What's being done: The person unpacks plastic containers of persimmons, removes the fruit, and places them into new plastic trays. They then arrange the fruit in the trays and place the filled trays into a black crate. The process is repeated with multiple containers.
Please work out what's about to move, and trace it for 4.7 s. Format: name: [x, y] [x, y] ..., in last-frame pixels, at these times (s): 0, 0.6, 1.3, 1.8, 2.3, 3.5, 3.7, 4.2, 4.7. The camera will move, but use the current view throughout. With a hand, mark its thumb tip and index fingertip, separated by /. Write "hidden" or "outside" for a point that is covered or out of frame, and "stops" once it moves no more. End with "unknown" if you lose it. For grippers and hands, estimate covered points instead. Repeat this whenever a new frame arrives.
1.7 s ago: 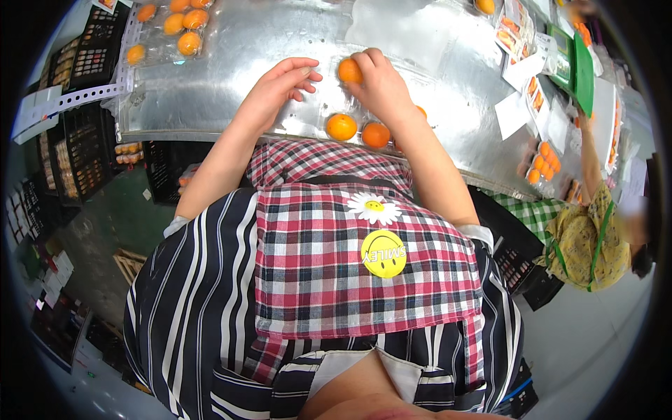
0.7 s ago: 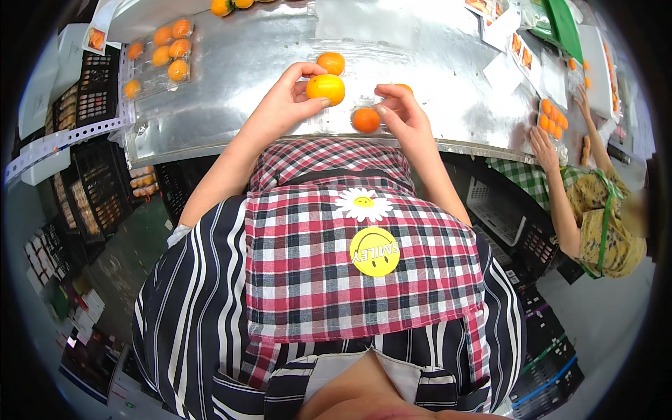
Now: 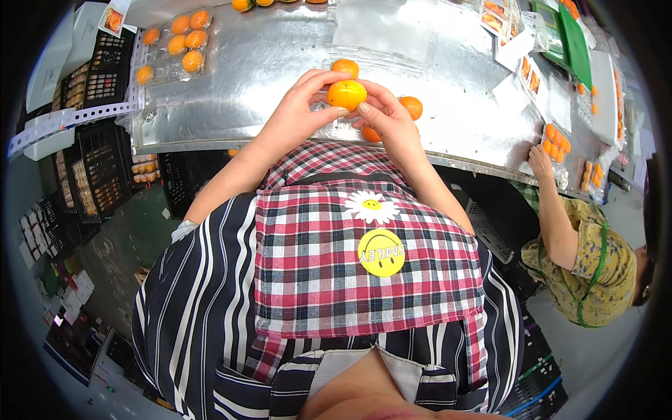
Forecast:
yellow-orange persimmon: [346, 96] [316, 78] [292, 56] outside hidden hidden hidden hidden hidden
deep orange persimmon: [371, 132] [371, 132] [371, 132] [371, 130] [376, 99] hidden hidden hidden hidden
left hand: [342, 110]/[350, 77] [317, 90]/[314, 58] [288, 67]/[268, 30] outside [344, 101]/[351, 86] outside [194, 16]/[208, 10] [330, 79]/[343, 79] [364, 110]/[372, 113]
right hand: [361, 105]/[357, 84] [392, 120]/[396, 98] [382, 143]/[380, 120] [379, 141]/[375, 116] [370, 120]/[379, 86] [427, 127]/[431, 110] [408, 147]/[427, 127] [403, 147]/[421, 125] [401, 148]/[417, 129]

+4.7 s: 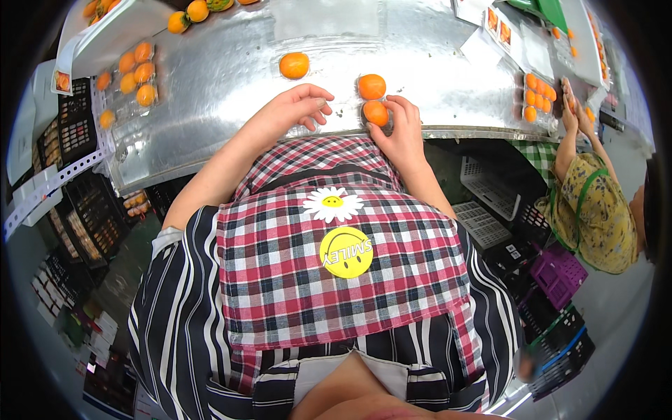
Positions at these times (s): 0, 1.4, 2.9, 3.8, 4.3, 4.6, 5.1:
light orange persimmon: [294, 65] [294, 65] [294, 65] [286, 67] [208, 66] [221, 53] [217, 42]
deep orange persimmon: [372, 86] [380, 72] hidden hidden hidden hidden hidden
deep orange persimmon: [375, 113] [310, 85] hidden hidden hidden hidden hidden
left hand: [323, 99]/[333, 99] [301, 82]/[317, 66] [103, 40]/[108, 26] [292, 73]/[289, 49] [199, 69]/[225, 50] [238, 63]/[224, 36] [197, 74]/[195, 66]
right hand: [374, 126]/[387, 104] [401, 69]/[377, 58] [421, 72]/[415, 79] [416, 65]/[411, 56] stops

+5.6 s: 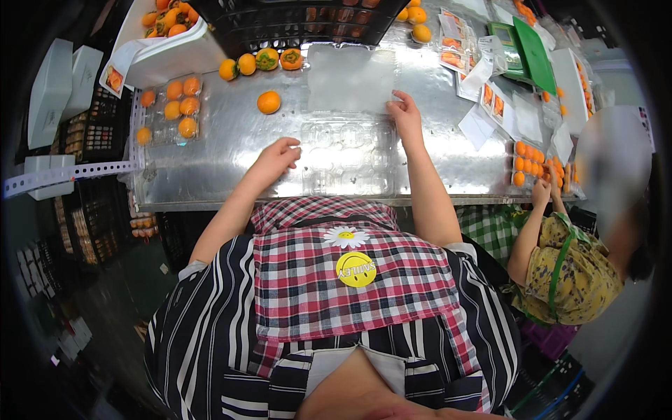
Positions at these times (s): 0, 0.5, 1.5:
clear plastic clamshell container: [349, 152] [360, 157] [302, 244]
translucent white liner sheet: [351, 79] [364, 94] [200, 254]
left hand: [297, 151]/[299, 147] [311, 157]/[304, 140] [225, 271]/[225, 255]
right hand: [389, 104]/[394, 95] [403, 119]/[405, 114] [334, 212]/[327, 183]

